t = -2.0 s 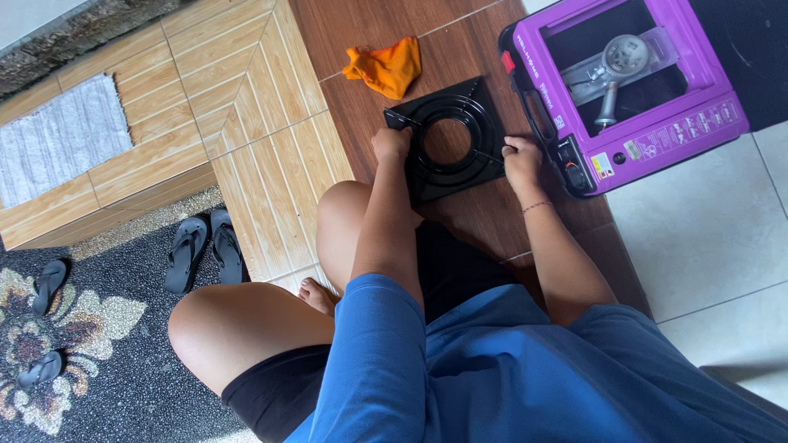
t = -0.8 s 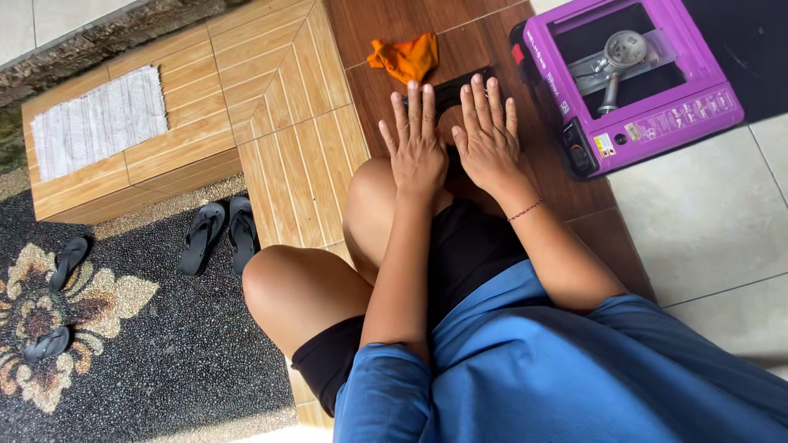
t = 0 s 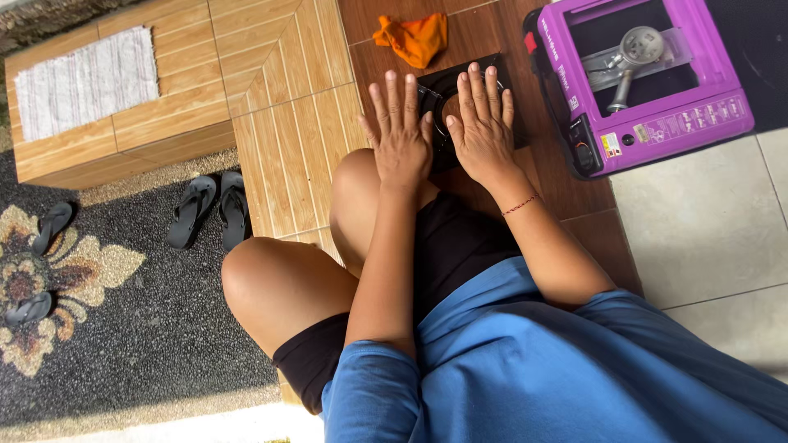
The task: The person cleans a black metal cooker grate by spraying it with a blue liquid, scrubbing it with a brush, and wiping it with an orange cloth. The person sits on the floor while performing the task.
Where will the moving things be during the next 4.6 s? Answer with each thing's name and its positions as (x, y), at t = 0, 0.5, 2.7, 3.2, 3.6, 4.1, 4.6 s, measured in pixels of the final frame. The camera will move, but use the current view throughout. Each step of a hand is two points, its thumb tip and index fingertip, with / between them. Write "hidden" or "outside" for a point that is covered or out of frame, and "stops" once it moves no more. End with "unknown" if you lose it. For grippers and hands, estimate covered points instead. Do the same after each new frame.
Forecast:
orange cloth: (414, 38) (414, 38) (414, 1) (418, 1) (492, 51) (541, 179) (534, 184)
blue spray bottle: hidden hidden (456, 42) (453, 9) (477, 79) (578, 209) (593, 198)
paintbrush with red-tipped handle: hidden hidden outside outside (605, 111) (618, 211) (654, 208)
left hand: (428, 113)/(408, 75) (432, 89)/(420, 71) (458, 66)/(437, 44) (455, 47)/(435, 30) (489, 119)/(470, 90) (551, 241)/(556, 199) (598, 220)/(592, 177)
right hand: (451, 120)/(465, 76) (476, 167)/(478, 146) outside outside (569, 105)/(579, 87) (580, 200)/(598, 180) (652, 192)/(638, 182)

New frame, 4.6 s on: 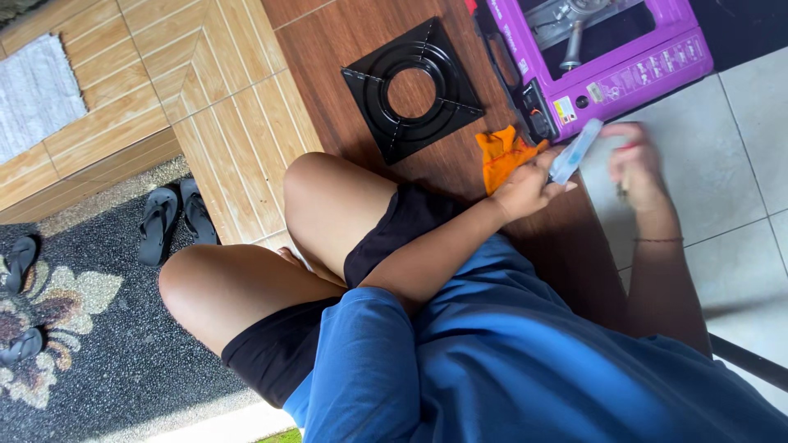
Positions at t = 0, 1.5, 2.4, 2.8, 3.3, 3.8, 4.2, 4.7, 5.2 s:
orange cloth: (506, 156) (525, 179) stops
blue spray bottle: (568, 161) (462, 110) (452, 119) (451, 96) (453, 118) (474, 150) (488, 96) (521, 142) (707, 182)
paintbrush with red-tipped handle: (628, 167) (612, 196) stops
left hand: (575, 184)/(565, 140) (389, 89)/(363, 76) (366, 177)/(358, 164) (311, 190)/(301, 186) (330, 277)/(324, 266) (342, 138)/(341, 152) (361, 116)/(356, 131) (377, 112)/(356, 113) (396, 112)/(357, 102)
right hand: (626, 148)/(612, 138) (456, 120)/(460, 95) (425, 100)/(422, 72) (411, 78)/(408, 50) (416, 91)/(416, 73) (447, 128)/(444, 105) (457, 76)/(466, 63) (505, 138)/(505, 105) (718, 179)/(766, 165)

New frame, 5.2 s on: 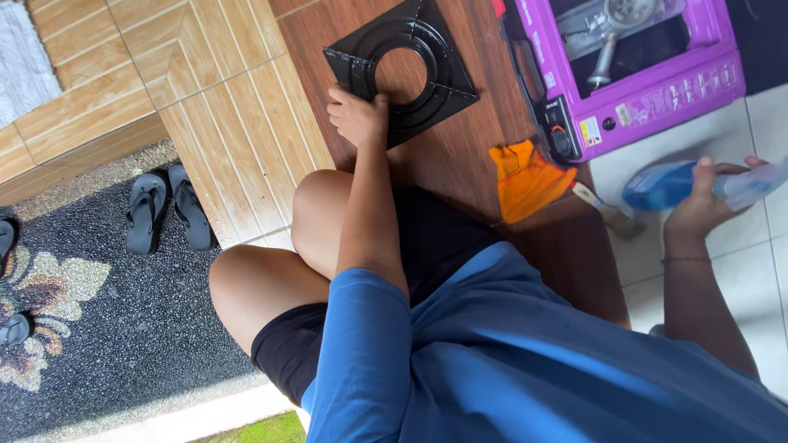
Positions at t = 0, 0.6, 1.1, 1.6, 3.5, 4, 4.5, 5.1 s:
black square metal cooker grate: (401, 74) (405, 100) (377, 71) (362, 82) (374, 96) (382, 103) (380, 107) (369, 106)
blue spray bottle: (692, 186) (663, 179) stops
paintbrush with red-tipped handle: (607, 210) (607, 210) (597, 200) (591, 198) hidden (353, 43) (332, 74) (335, 139)
left hand: (379, 101)/(338, 91) (369, 108)/(353, 109) (344, 104)/(333, 95) (338, 107)/(331, 100) (368, 108)/(339, 91) (352, 98)/(351, 89) (307, 107)/(358, 87) (300, 113)/(339, 82)
right hand: (700, 172)/(746, 159) (556, 230)/(570, 214) (560, 202)/(567, 184) (581, 193)/(582, 181) unknown

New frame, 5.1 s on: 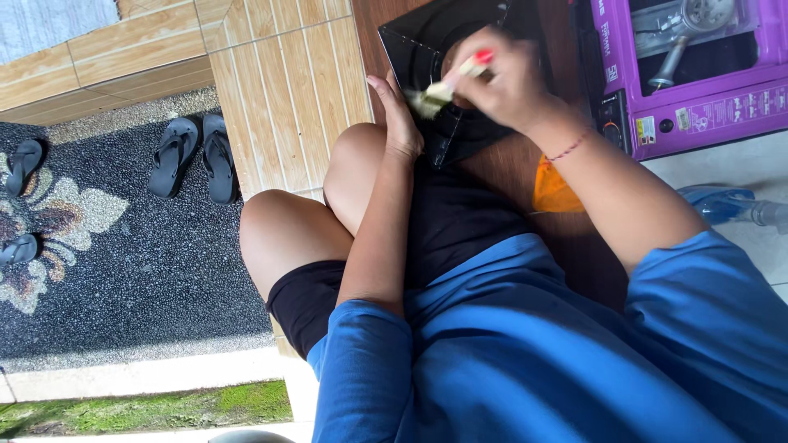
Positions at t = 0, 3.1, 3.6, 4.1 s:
black square metal cooker grate: (463, 71) (469, 69) (461, 62) (453, 54)
paintbrush with red-tipped handle: (446, 85) hidden (433, 71) (449, 80)
left hand: (366, 77)/(410, 55) (382, 63)/(423, 63) (367, 71)/(407, 51) (364, 67)/(395, 45)

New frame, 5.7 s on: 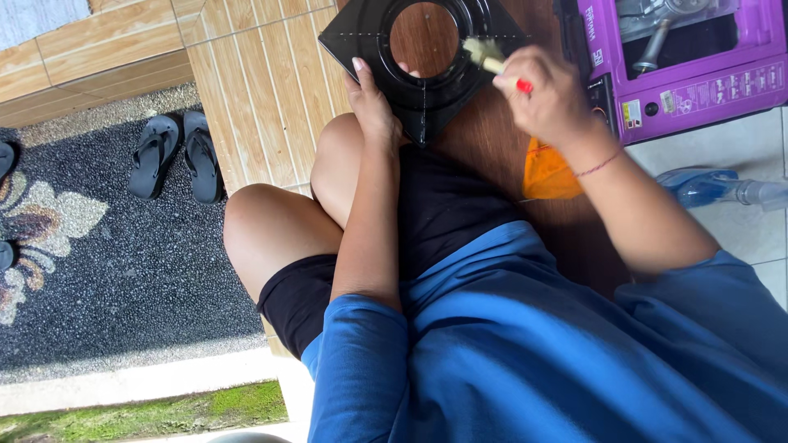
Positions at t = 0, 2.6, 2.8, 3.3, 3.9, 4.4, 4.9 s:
black square metal cooker grate: (424, 41) (438, 60) (440, 62) (436, 58) (438, 54) (431, 53) (430, 51)
paintbrush with red-tipped handle: (496, 65) (516, 3) (499, 5) (516, 31) (535, 42) (533, 43) (555, 35)
left hand: (357, 58)/(365, 54) (368, 62)/(377, 56) (370, 61)/(382, 58) (369, 62)/(376, 55) (366, 58)/(373, 48) (362, 61)/(371, 57) (362, 62)/(369, 56)
right hand: (495, 83)/(510, 75) (531, 8)/(532, 7) (517, 3)/(518, 8) (515, 27)/(533, 29) (550, 26)/(549, 39) (553, 42)/(552, 42) (554, 59)/(564, 55)

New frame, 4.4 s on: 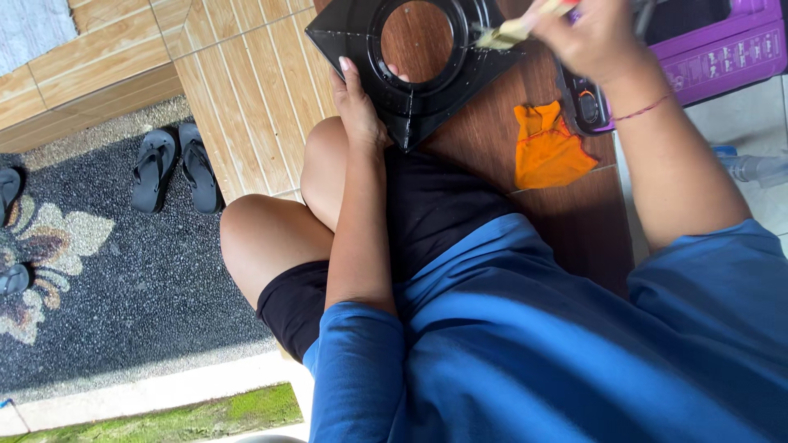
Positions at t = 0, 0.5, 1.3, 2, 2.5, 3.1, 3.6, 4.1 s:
paintbrush with red-tipped handle: (523, 25) (544, 18) (462, 80) (430, 57) (422, 52) (394, 50) (454, 66) (461, 60)
right hand: (545, 22)/(543, 22) (545, 43)/(554, 39) (468, 70)/(479, 64) (425, 41)/(440, 40) (421, 40)/(435, 33) (394, 42)/(408, 36) (457, 43)/(471, 34) (470, 37)/(481, 27)

